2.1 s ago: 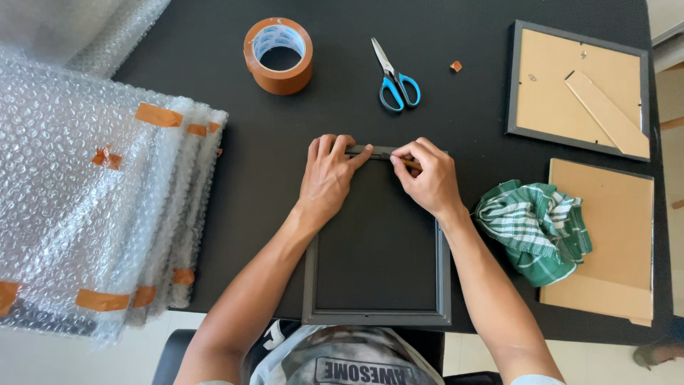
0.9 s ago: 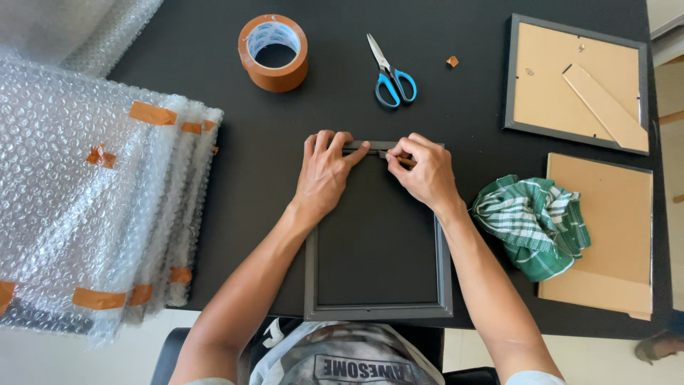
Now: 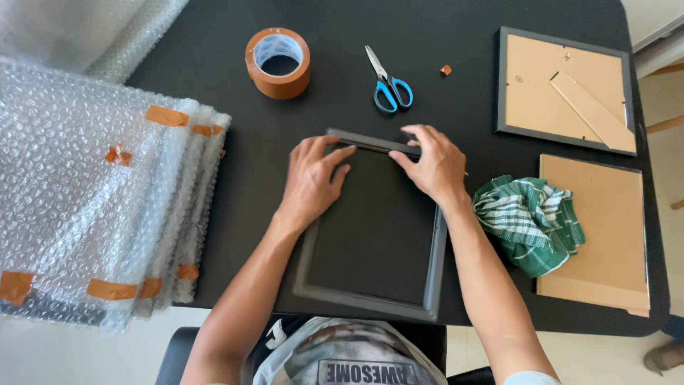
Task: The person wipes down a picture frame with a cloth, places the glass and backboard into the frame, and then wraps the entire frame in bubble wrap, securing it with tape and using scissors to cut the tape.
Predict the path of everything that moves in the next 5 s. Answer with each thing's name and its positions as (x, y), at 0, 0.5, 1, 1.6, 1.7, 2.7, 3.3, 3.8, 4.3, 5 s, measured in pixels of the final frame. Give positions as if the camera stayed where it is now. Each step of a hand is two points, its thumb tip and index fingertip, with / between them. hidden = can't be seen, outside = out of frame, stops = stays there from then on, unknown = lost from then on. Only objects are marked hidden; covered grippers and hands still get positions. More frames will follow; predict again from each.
empty dark picture frame: (376, 224) (363, 211) (376, 228) (371, 229) (375, 231) (378, 227) stops
wooden-handled craft knife: (440, 164) (447, 169) (453, 176) (434, 171) (436, 173) (441, 173) (441, 178) (440, 175) (405, 178) (396, 177)
left hand: (346, 170)/(352, 151) (320, 171)/(325, 149) (352, 175)/(348, 166) (351, 175)/(349, 176) (349, 183)/(350, 178) (361, 170)/(356, 157) (350, 172)/(357, 155) (355, 167)/(357, 158) (351, 172)/(355, 155) (353, 177)/(355, 158)
right hand: (395, 156)/(404, 131) (418, 163)/(432, 159) (426, 181)/(438, 162) (393, 167)/(393, 153) (395, 169)/(395, 154) (403, 169)/(406, 153) (401, 169)/(404, 156) (406, 172)/(406, 155) (373, 176)/(382, 167) (365, 171)/(376, 172)

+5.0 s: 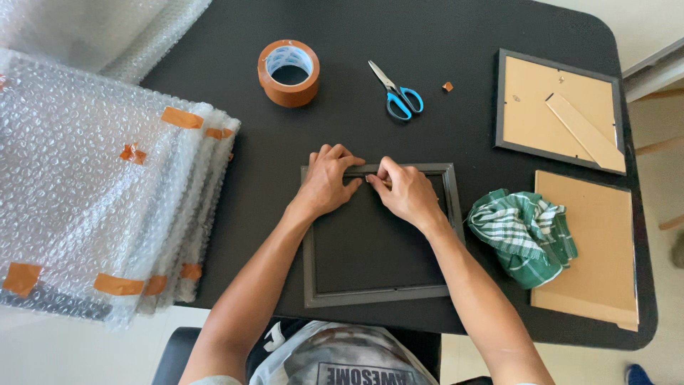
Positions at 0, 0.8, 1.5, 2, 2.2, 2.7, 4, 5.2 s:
empty dark picture frame: (382, 233) (383, 235) (380, 222) (368, 245) (368, 245) (367, 245) (372, 247) (374, 246)
wooden-handled craft knife: (401, 186) (433, 180) (431, 180) (429, 180) (423, 180) (421, 181) (423, 189) (420, 190)
left hand: (358, 185)/(360, 166) (355, 183)/(363, 161) (334, 170)/(332, 149) (356, 173)/(367, 164) (357, 170)/(366, 165) (357, 170)/(364, 165) (380, 189)/(380, 167) (381, 186)/(381, 167)
right hand: (371, 179)/(381, 181) (388, 188)/(394, 158) (435, 211)/(444, 191) (398, 177)/(399, 169) (393, 179)/(394, 168) (394, 179)/(394, 183) (399, 176)/(401, 167) (397, 176)/(402, 169)

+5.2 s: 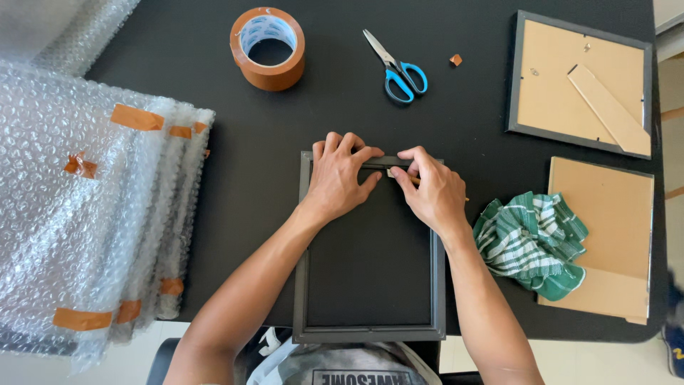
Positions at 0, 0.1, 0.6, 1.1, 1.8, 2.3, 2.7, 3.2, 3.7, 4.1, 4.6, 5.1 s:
empty dark picture frame: (371, 246) (370, 245) (370, 245) (370, 246) (372, 246) (367, 246) (366, 246) (367, 248) (380, 228) (382, 224) (399, 254) (385, 247)
green plaid cloth: (531, 243) (531, 243) (531, 243) (531, 243) (531, 243) (531, 243) (531, 243) (531, 243) (531, 243) (518, 240) (445, 161) (447, 189)
wooden-handled craft knife: (421, 183) (421, 183) (420, 184) (421, 184) (433, 184) (473, 170) (469, 173) (474, 170) (489, 193) (464, 174) stops
left hand: (377, 179)/(377, 157) (377, 178)/(377, 157) (377, 178)/(377, 157) (376, 178)/(377, 158) (373, 173)/(377, 148) (343, 165)/(346, 148) (341, 171)/(343, 154) (343, 170)/(341, 155) (338, 154)/(337, 141) (333, 151)/(335, 138) (353, 162)/(354, 146) (346, 157)/(347, 141)
right hand: (396, 168)/(401, 158) (394, 169)/(401, 157) (393, 171)/(400, 157) (393, 170)/(401, 158) (417, 161)/(421, 153) (465, 163)/(466, 148) (462, 166)/(465, 151) (458, 168)/(460, 151) (458, 165)/(452, 166) (526, 244)/(539, 217) (479, 133)/(478, 109) (465, 163)/(467, 140)

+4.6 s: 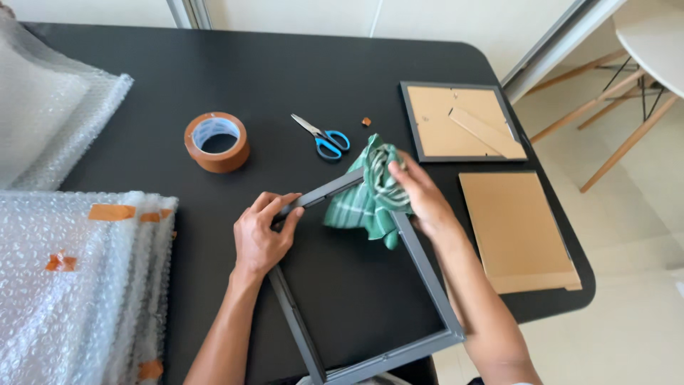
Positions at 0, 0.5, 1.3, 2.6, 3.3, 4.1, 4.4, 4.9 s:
empty dark picture frame: (358, 276) (344, 273) (344, 289) (306, 294) (316, 273) (333, 267) (322, 257) (329, 267)
green plaid cloth: (374, 192) (386, 216) (392, 194) (314, 186) (353, 200) (372, 212) (379, 230) (367, 214)
left hand: (301, 209)/(299, 197) (294, 207)/(292, 194) (307, 219)/(306, 209) (246, 240)/(242, 228) (255, 221)/(250, 208) (280, 208)/(276, 196) (268, 196)/(264, 184) (278, 206)/(275, 193)
right hand: (387, 165)/(384, 149) (388, 190)/(387, 174) (384, 190)/(391, 165) (299, 190)/(291, 174) (350, 185)/(347, 167) (372, 197)/(370, 176) (378, 217)/(372, 194) (370, 197)/(369, 176)

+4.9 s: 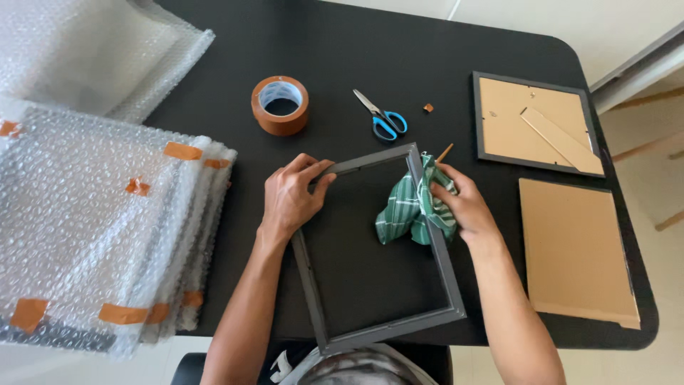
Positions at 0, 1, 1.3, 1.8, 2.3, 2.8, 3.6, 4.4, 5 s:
empty dark picture frame: (372, 249) (370, 251) (376, 251) (358, 239) (349, 232) (354, 233) (353, 204) (351, 188) (391, 178)
green plaid cloth: (417, 205) (460, 226) (481, 201) (443, 222) (435, 224) (435, 216) (479, 211) (458, 257) (449, 265)
left hand: (333, 179)/(332, 166) (384, 202)/(381, 160) (403, 195)/(390, 183) (374, 182)/(361, 170) (361, 172)/(348, 162) (365, 172)/(351, 162) (307, 159)/(297, 163) (287, 166)/(286, 176) (318, 150)/(319, 158)
right hand: (425, 188)/(427, 167) (446, 221)/(433, 199) (469, 192)/(461, 170) (441, 214)/(449, 186) (435, 219)/(446, 190) (436, 209)/(449, 176) (478, 203)/(499, 182) (460, 252)/(470, 236) (429, 270)/(445, 238)

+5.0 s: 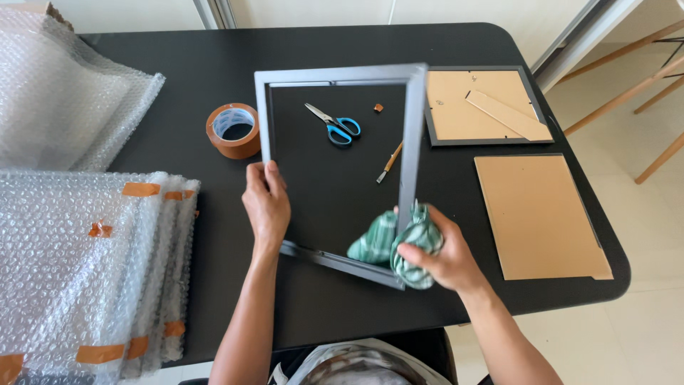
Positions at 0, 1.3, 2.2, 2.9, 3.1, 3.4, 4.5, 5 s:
empty dark picture frame: (340, 175) (330, 263) (339, 255) (343, 239) (336, 240) (322, 229) (495, 173) (540, 220)
green plaid cloth: (404, 245) (414, 246) (297, 232) (321, 284) (339, 287) (408, 240) (428, 209) (428, 209)
left hand: (270, 163)/(274, 170) (266, 201)/(278, 199) (240, 187)/(279, 190) (265, 191)/(278, 185) (259, 192)/(269, 186) (243, 191)/(253, 184) (398, 205)/(397, 192) (417, 217)/(423, 216)
right hand: (386, 253)/(397, 221) (399, 242)/(408, 227) (256, 239)/(260, 228) (304, 324)/(293, 313) (320, 331)/(306, 317) (391, 259)/(390, 244) (562, 216)/(576, 203) (602, 219)/(605, 227)

